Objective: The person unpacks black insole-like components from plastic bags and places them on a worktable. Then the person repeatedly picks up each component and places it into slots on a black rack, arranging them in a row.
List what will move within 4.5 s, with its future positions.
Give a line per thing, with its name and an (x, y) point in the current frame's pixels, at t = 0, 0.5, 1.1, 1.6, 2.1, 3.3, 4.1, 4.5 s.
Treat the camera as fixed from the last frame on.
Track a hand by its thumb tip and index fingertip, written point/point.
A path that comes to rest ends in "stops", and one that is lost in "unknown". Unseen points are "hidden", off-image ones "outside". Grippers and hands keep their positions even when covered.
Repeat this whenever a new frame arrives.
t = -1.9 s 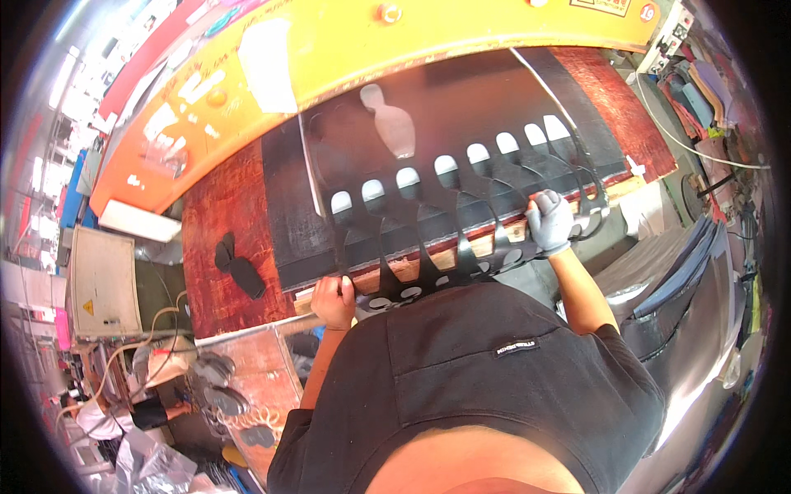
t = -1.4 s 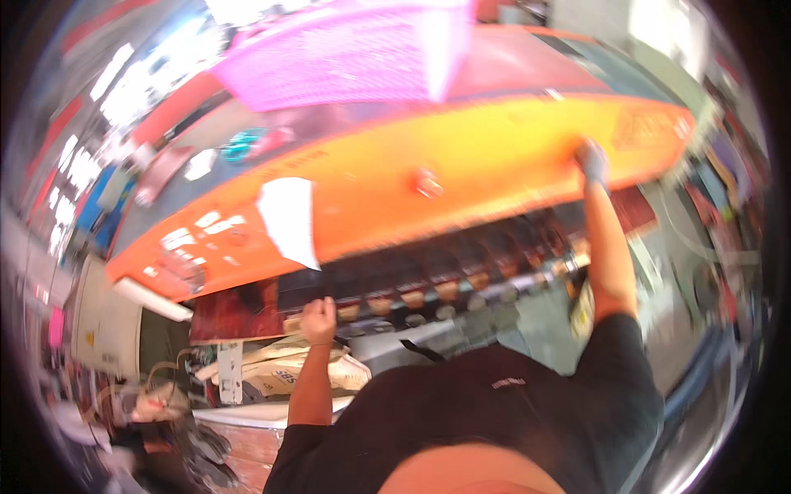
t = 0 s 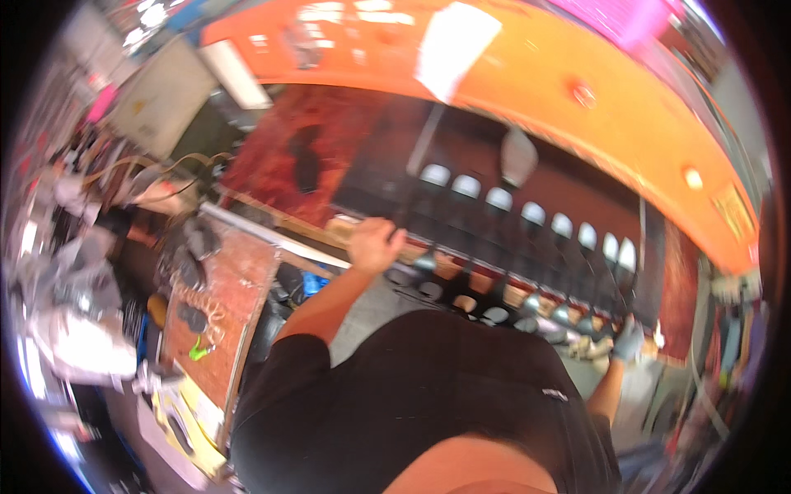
insole-shaped metal cutting die: (518, 148) (518, 148) (533, 147) (536, 161) (546, 166) stops
red wooden sliding press table: (494, 204) (500, 180) (500, 180) (500, 180) (500, 180) (516, 217) (484, 197) (467, 276)
black sheet with insole cutouts: (525, 216) (521, 188) (521, 188) (521, 188) (521, 188) (532, 234) (527, 222) (519, 299)
left hand: (403, 232)/(389, 236) (406, 207)/(393, 188) (423, 187)/(425, 173) (423, 181)/(425, 170) (397, 216)/(394, 205) (408, 177)/(400, 180) (399, 246)/(390, 255) (362, 353)/(351, 361)
right hand: (628, 318)/(628, 324) (591, 201)/(602, 191) (522, 153)/(535, 139) (527, 161)/(540, 141) (620, 265)/(631, 258) (645, 281)/(645, 284) (641, 323)/(641, 329) (622, 400)/(623, 397)

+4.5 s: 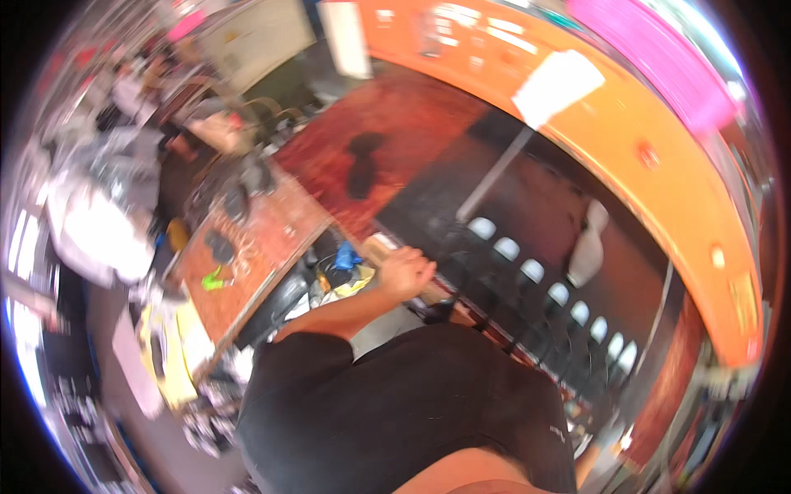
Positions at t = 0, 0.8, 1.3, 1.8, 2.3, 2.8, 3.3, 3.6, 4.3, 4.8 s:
insole-shaped metal cutting die: (588, 247) (606, 260) (607, 265) (620, 267) (620, 267) (620, 267) (620, 267) (620, 267) (620, 267) (537, 362)
red wooden sliding press table: (531, 235) (566, 268) (566, 268) (566, 268) (587, 294) (559, 330) (550, 353) (554, 342) (488, 412) (469, 427)
black sheet with insole cutouts: (562, 272) (559, 284) (559, 284) (559, 284) (579, 289) (554, 330) (539, 347) (541, 334) (487, 407) (467, 420)
left hand: (432, 268)/(418, 274) (443, 260)/(444, 232) (446, 255)/(448, 227) (423, 264)/(421, 242) (422, 253)/(420, 250) (424, 238)/(417, 238) (414, 236)/(403, 236) (421, 242)/(410, 240) (321, 372)/(317, 363) (321, 390)/(316, 367)
right hand: (619, 406)/(618, 409) (596, 255)/(603, 246) (586, 268)/(604, 255) (630, 357)/(641, 356) (616, 408)/(619, 410) (667, 424)/(662, 418) (605, 418)/(601, 420) (610, 417)/(605, 416) outside (494, 451)/(526, 430)

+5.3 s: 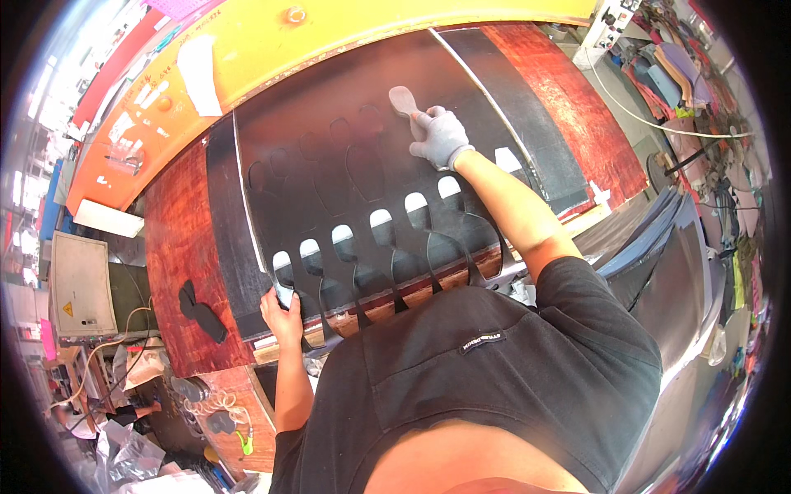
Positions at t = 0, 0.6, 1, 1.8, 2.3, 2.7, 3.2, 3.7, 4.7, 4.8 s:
insole-shaped metal cutting die: (419, 126) (384, 80) (384, 80) (384, 80) (384, 80) (384, 80) (384, 80) (424, 95) (426, 85) (431, 84)
red wooden sliding press table: (377, 179) (377, 179) (358, 124) (352, 80) (345, 76) (339, 83) (355, 111) stops
black sheet with insole cutouts: (383, 188) (383, 188) (363, 129) (355, 88) (347, 83) (337, 79) (355, 114) stops
left hand: (294, 298)/(275, 288) (290, 308)/(270, 300) (261, 243)/(261, 252) (231, 137)/(228, 151) (231, 134)/(228, 146) (240, 177)/(238, 187) (262, 267)/(261, 278) (269, 290)/(267, 299) (264, 282)/(263, 292) (263, 281)/(262, 291)
right hand: (415, 147)/(416, 116) (509, 147)/(519, 131) (520, 125)/(525, 132) (443, 55)/(448, 59) (436, 50)/(443, 58) (473, 77)/(481, 87) (468, 93)/(476, 79) (416, 85)/(418, 71) (430, 85)/(430, 65) (448, 74)/(449, 60)

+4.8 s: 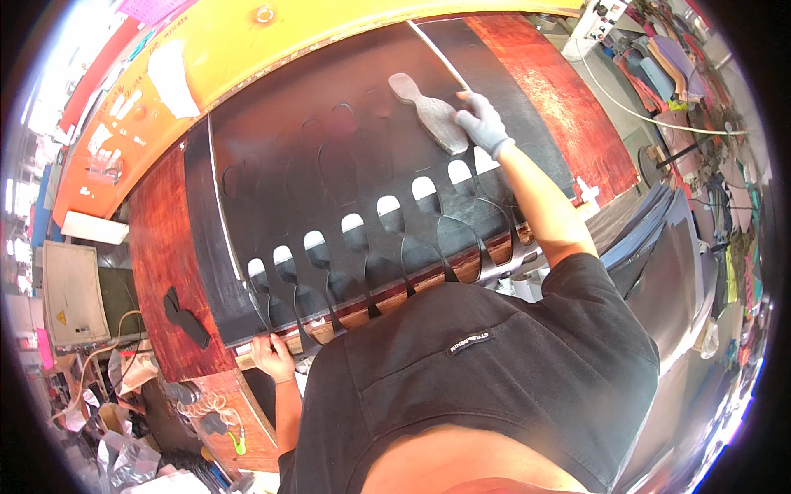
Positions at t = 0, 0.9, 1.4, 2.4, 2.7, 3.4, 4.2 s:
insole-shaped metal cutting die: (433, 114) (440, 89) (440, 89) (440, 89) (440, 89) (440, 89) (483, 263)
red wooden sliding press table: (358, 173) (386, 180) (348, 327) (376, 388) (384, 424) (420, 474) (433, 475)
black sheet with insole cutouts: (358, 188) (381, 177) (373, 336) (393, 397) (417, 430) (427, 475) (432, 480)
left hand: (274, 336)/(274, 345) (252, 288)/(251, 298) (279, 350)/(276, 349) (323, 435)/(318, 432) (346, 474)/(343, 475) outside outside
right hand: (456, 118)/(458, 98) (533, 188)/(535, 188) (569, 229)/(564, 210) (540, 357)/(547, 346) (545, 390)/(552, 382) (543, 452)/(545, 449) (502, 445)/(505, 444)

